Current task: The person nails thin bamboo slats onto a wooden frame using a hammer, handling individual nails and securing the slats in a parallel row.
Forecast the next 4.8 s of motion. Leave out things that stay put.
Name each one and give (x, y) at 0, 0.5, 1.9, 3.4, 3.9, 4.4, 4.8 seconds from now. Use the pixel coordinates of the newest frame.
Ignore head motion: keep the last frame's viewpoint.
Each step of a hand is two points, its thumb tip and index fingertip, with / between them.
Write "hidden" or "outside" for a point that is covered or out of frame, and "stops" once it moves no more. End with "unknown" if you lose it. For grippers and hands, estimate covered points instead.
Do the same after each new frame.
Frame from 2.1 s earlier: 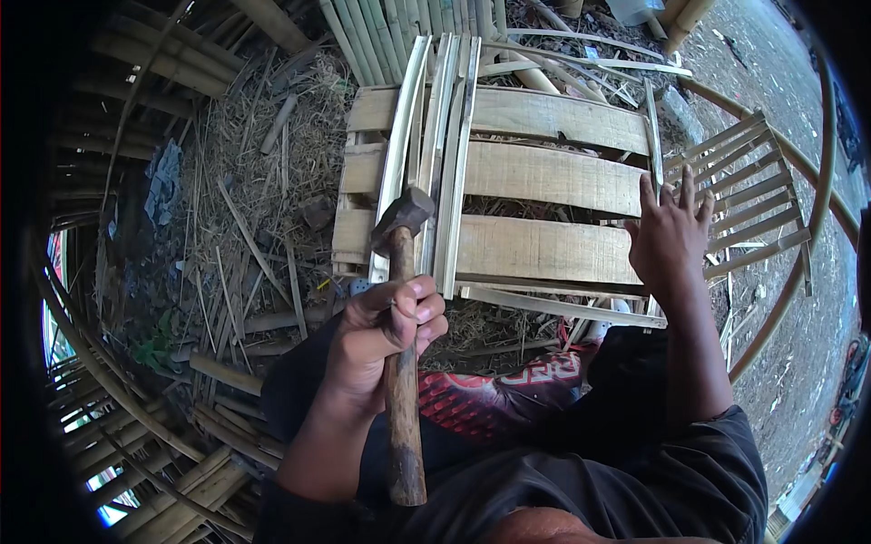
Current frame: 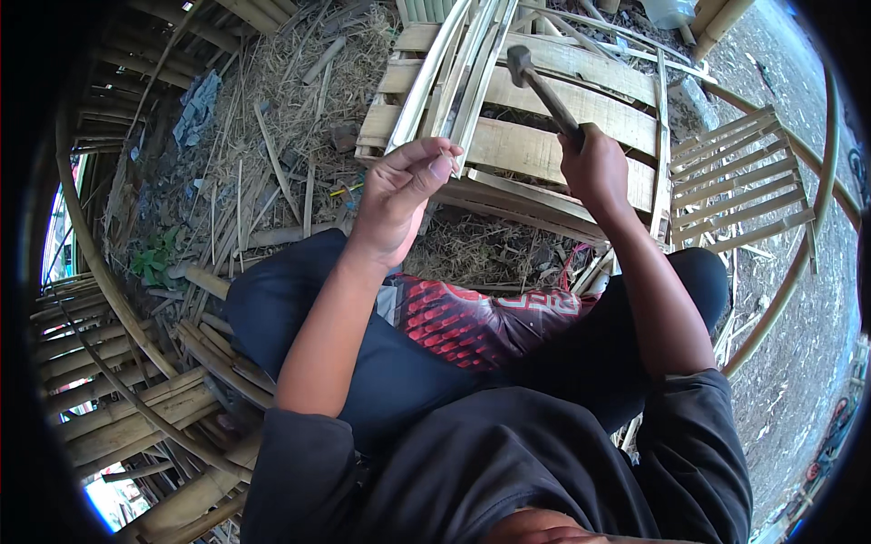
hammer with wooden handle: (547, 98) (554, 104) (504, 148) (518, 157) (527, 147) (513, 151) (520, 152)
left hand: (439, 166)/(447, 143) (455, 162)/(451, 151) (454, 163)/(451, 161) (456, 165)/(454, 162) (470, 155)/(468, 152) stops
right hand: (562, 137)/(574, 144) (566, 144)/(578, 152) (526, 184)/(555, 202) (553, 204)/(563, 199) (569, 184)/(578, 183) (542, 186)/(570, 211) (547, 185)/(573, 209)

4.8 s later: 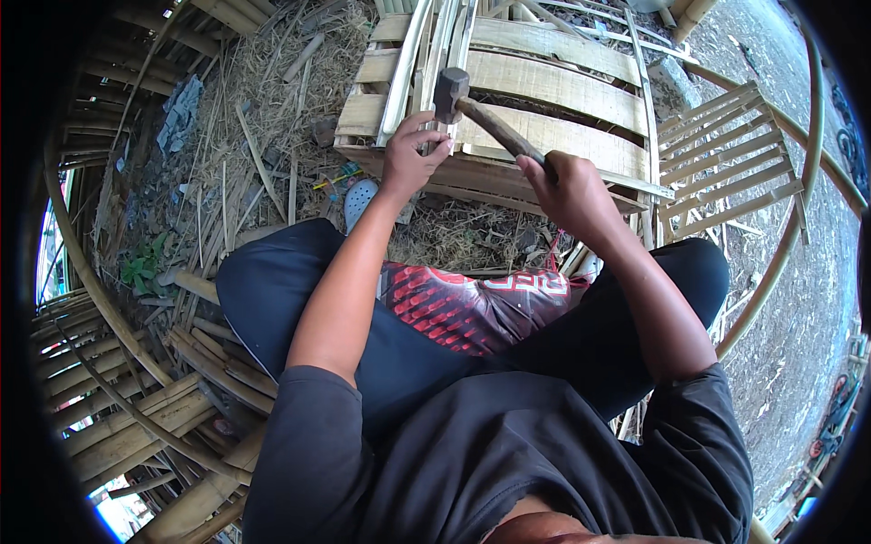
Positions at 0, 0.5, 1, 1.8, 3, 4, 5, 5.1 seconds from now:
left hand: (449, 143)/(443, 139) (446, 147)/(440, 140) (450, 148)/(446, 139) (447, 147)/(441, 140) (448, 149)/(446, 127) (435, 125)/(416, 80) (445, 132)/(412, 83) (448, 131)/(415, 84)
right hand: (524, 160)/(552, 184) (516, 171)/(551, 196) (514, 180)/(548, 203) (518, 170)/(552, 197) (527, 188)/(550, 185) (532, 175)/(560, 196) stops

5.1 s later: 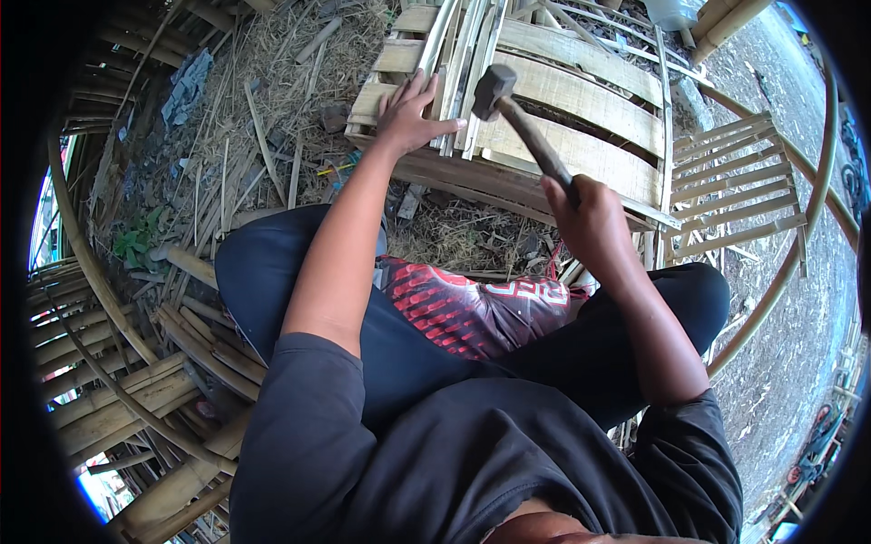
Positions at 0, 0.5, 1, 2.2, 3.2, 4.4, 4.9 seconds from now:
hammer with wooden handle: (531, 136) (524, 146) (516, 151) (514, 137) (525, 132) stops
left hand: (463, 129)/(433, 77) (466, 149)/(461, 101) (472, 162)/(461, 90) (464, 163)/(456, 88) (466, 161)/(460, 97) (471, 163)/(455, 89) (470, 161)/(454, 88)
right hand: (542, 185)/(569, 211) (540, 185)/(566, 210) (535, 187)/(558, 209) (539, 177)/(562, 205) (544, 154)/(575, 189) (544, 167)/(570, 190) (545, 185)/(569, 201)

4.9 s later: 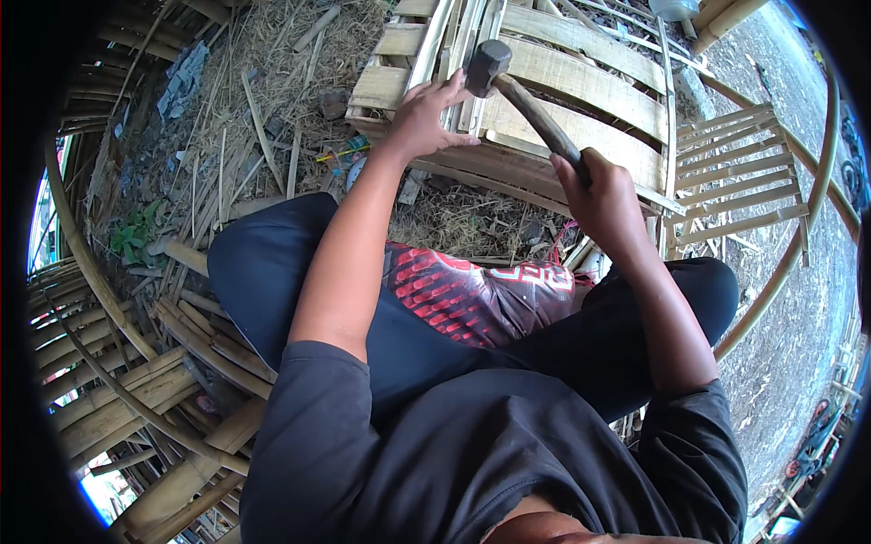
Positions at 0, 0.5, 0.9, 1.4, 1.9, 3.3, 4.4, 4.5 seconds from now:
hammer with wooden handle: (533, 116) (527, 128) (521, 125) (523, 128) (541, 107) (553, 96) (524, 133) (525, 138)
left hand: (475, 143)/(459, 69) (468, 145)/(471, 107) (472, 142)/(473, 98) (474, 145)/(475, 96) (474, 147)/(479, 97) (478, 140)/(473, 130) stops
right hand: (554, 164)/(578, 182) (549, 167)/(576, 187) (546, 166)/(573, 186) (551, 172)/(577, 188) (561, 152)/(586, 182) (561, 129)/(576, 146) (549, 172)/(575, 193) (547, 176)/(574, 195)

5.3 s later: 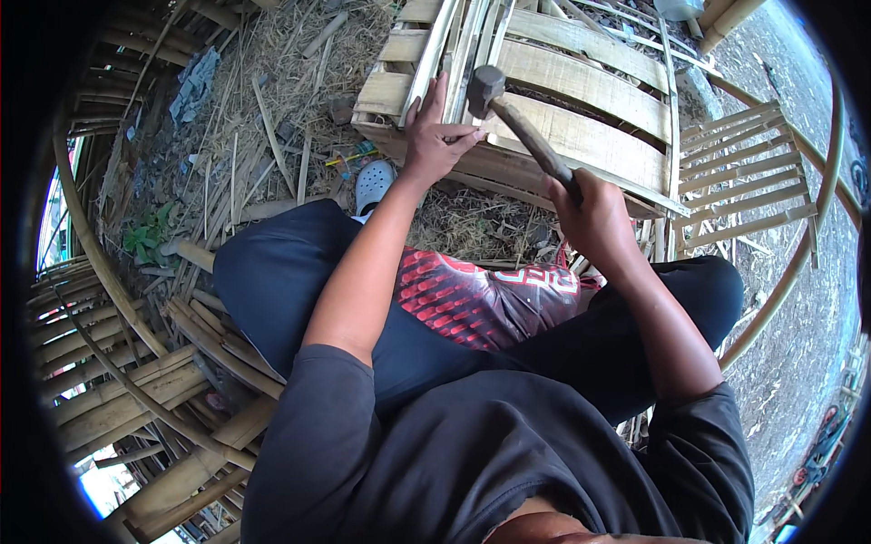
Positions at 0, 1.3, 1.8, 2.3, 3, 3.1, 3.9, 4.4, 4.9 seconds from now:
hammer with wooden handle: (525, 133) (538, 125) (547, 128) (562, 124) (572, 106) (566, 101) (558, 73) (568, 57) (609, 56)
partly built bamboo slat frame: (467, 49) (460, 50) (473, 51) (472, 52) (462, 54) (452, 52) (437, 73) (431, 73) (451, 75)
left hand: (482, 138)/(478, 129) (416, 96)/(401, 87) (429, 88)/(410, 101) (447, 63)/(431, 79) (427, 72)/(445, 93) (418, 72)/(438, 94) (437, 115)/(461, 116) (454, 107)/(472, 135) (491, 85)/(470, 94)
right hand: (550, 186)/(572, 204) (566, 166)/(581, 168) (577, 161)/(590, 165) (601, 160)/(606, 157) (618, 137)/(616, 137) (614, 133)/(612, 131) (593, 87)/(584, 78) (607, 78)/(602, 78) (641, 85)/(634, 84)

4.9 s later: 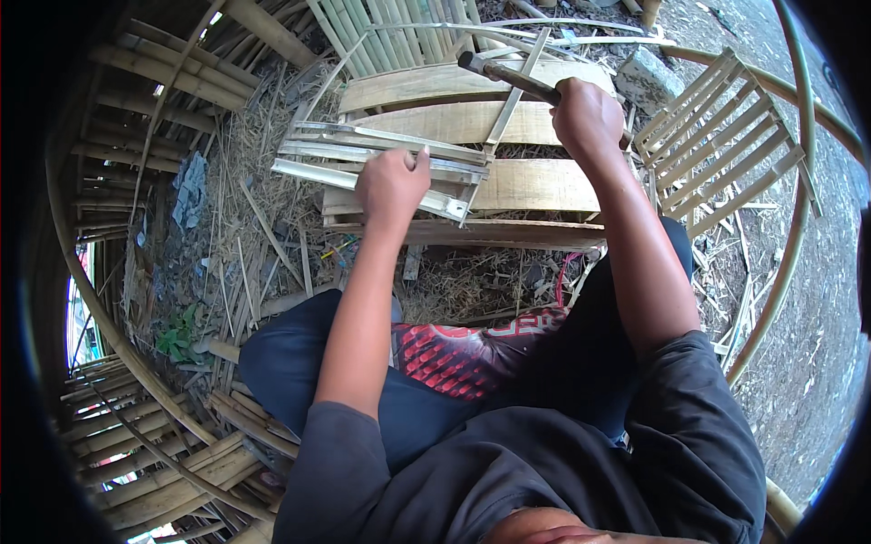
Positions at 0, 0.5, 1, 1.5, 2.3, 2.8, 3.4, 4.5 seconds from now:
hammer with wooden handle: (528, 86) (532, 98) (529, 100) (522, 107) (517, 138) (522, 131) (522, 139) (517, 132)
left hand: (427, 160)/(412, 174) (441, 149)/(439, 148) (443, 145)/(441, 142) (448, 137)/(445, 127) (441, 151)/(441, 148) (449, 152)/(451, 145) stops
right hand: (568, 104)/(563, 104) (571, 116)/(564, 113) (569, 121)/(561, 116) (543, 135)/(561, 127) (537, 164)/(571, 184) (536, 153)/(574, 174) (541, 165)/(575, 179) (530, 150)/(572, 174)

